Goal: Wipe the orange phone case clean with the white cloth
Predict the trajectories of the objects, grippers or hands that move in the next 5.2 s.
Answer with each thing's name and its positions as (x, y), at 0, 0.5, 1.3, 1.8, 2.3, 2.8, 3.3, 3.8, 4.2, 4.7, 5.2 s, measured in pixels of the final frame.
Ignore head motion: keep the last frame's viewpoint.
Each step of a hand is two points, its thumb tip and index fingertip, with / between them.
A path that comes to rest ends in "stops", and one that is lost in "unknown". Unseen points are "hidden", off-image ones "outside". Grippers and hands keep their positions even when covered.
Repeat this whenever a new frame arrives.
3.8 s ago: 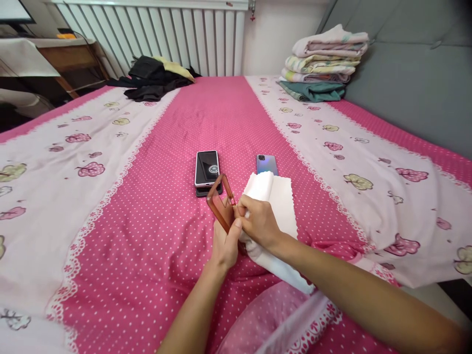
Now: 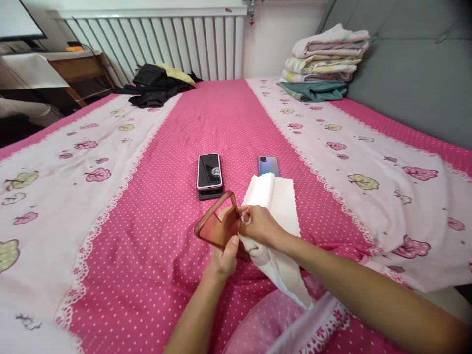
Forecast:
translucent orange phone case: (221, 225) (213, 242) (227, 216) (232, 246) (222, 244) (225, 241) (233, 245) (235, 247) stops
left hand: (235, 235)/(241, 210) (237, 243)/(226, 204) (251, 225)/(231, 190) (230, 215)/(246, 203) (217, 211)/(243, 203) (221, 212)/(236, 204) (235, 217)/(246, 212) (240, 218)/(250, 211) (240, 218)/(249, 218) (237, 217)/(243, 218) (235, 216)/(242, 212)
right hand: (244, 228)/(241, 225) (249, 227)/(255, 220) (252, 189)/(258, 197) (249, 204)/(247, 197) (261, 195)/(260, 193) (252, 204)/(249, 201) (244, 205)/(237, 199) (246, 204)/(239, 202) (245, 206)/(237, 205) (241, 205)/(231, 199) (240, 206)/(234, 200)

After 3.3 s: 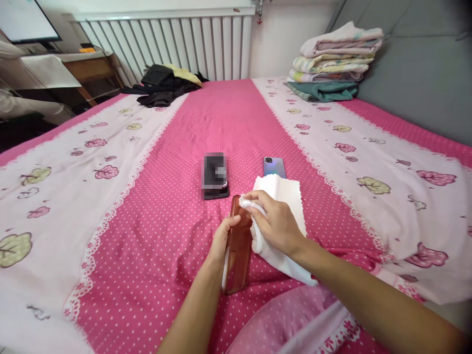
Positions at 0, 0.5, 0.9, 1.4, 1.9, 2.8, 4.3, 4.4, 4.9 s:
translucent orange phone case: (237, 246) (239, 248) (240, 250) (240, 250) (242, 250) (241, 247) (245, 242) (246, 243) (249, 246)
left hand: (241, 217)/(252, 213) (246, 219)/(256, 212) (246, 219)/(255, 219) (242, 218)/(248, 218) (241, 216)/(248, 212) (236, 215)/(247, 208) (244, 220)/(246, 204) (247, 223)/(248, 203) (251, 225)/(254, 209)

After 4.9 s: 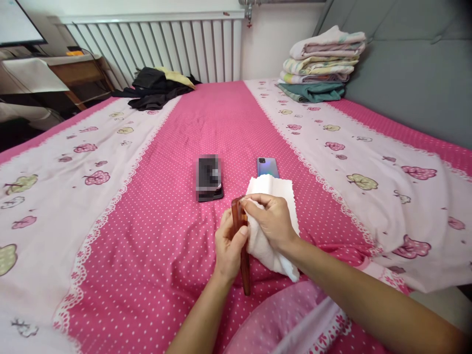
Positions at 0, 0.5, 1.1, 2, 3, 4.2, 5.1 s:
translucent orange phone case: (243, 247) (244, 246) (243, 244) hidden (233, 240) (220, 231) (228, 237)
white cloth: (271, 227) (272, 227) (272, 226) (272, 227) (272, 226) (272, 215) (274, 217)
right hand: (242, 201)/(238, 203) (246, 201)/(248, 206) (244, 200)/(241, 202) (247, 198)/(244, 200) (246, 203)/(239, 200) (234, 234)/(234, 238) (239, 223)/(239, 228)

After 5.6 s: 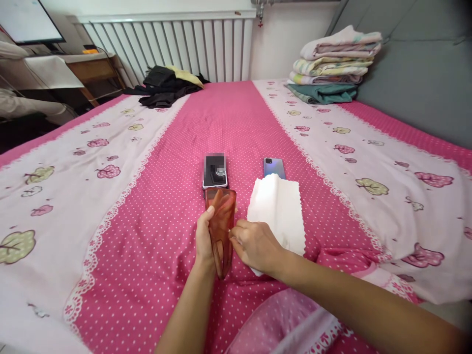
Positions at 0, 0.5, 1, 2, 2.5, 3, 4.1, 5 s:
translucent orange phone case: (221, 229) (213, 226) (192, 223) (195, 198) (211, 198) (216, 199) (219, 202) (222, 202)
left hand: (214, 206)/(223, 194) (203, 207)/(211, 191) (179, 215)/(178, 186) (202, 221)/(219, 190) (218, 211)/(230, 190) (223, 213)/(230, 196) (219, 211)/(231, 198) (222, 216)/(232, 198)
right hand: (235, 237)/(236, 242) (232, 253)/(231, 259) (236, 244)/(247, 248) (241, 220)/(243, 213) (239, 219)/(233, 217) (241, 229)/(231, 216) (238, 231)/(238, 243) (232, 245)/(236, 252)

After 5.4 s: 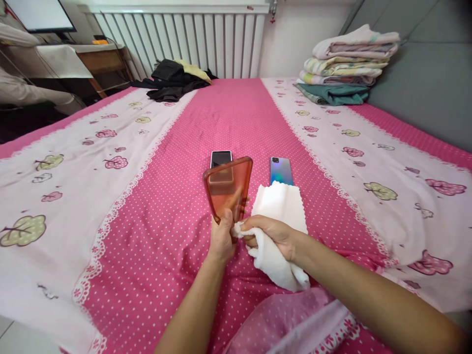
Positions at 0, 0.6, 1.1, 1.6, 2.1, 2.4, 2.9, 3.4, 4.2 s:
translucent orange phone case: (229, 195) (206, 191) (212, 191) (231, 198) (236, 200) (234, 200) (230, 199) (238, 203) (249, 206)
left hand: (228, 207)/(238, 191) (191, 199)/(225, 182) (195, 196)/(228, 182) (215, 195)/(245, 188) (224, 196)/(253, 194) (221, 196)/(249, 193) (214, 196)/(244, 191) (223, 196)/(248, 190) (242, 202)/(266, 204)
right hand: (240, 230)/(245, 231) (246, 216)/(251, 219) (256, 202)/(257, 201) (264, 197)/(254, 198) (253, 206)/(249, 201) (248, 214)/(247, 212) (252, 204)/(258, 202) (256, 213)/(249, 210) (257, 210)/(251, 205)

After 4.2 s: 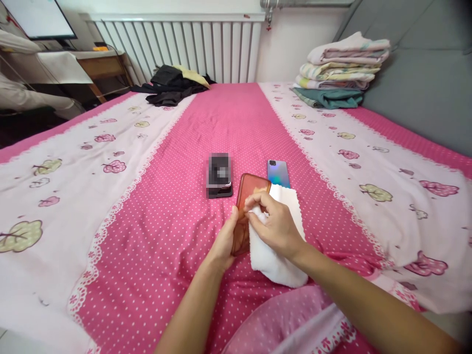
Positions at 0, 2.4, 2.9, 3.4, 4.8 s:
translucent orange phone case: (246, 209) hidden hidden (235, 223) (246, 234)
white cloth: (277, 237) (292, 222) (292, 220) (297, 214) (281, 228)
right hand: (254, 213)/(247, 208) (309, 187)/(294, 176) (311, 186)/(295, 175) (304, 170)/(309, 162) (254, 206)/(248, 206)

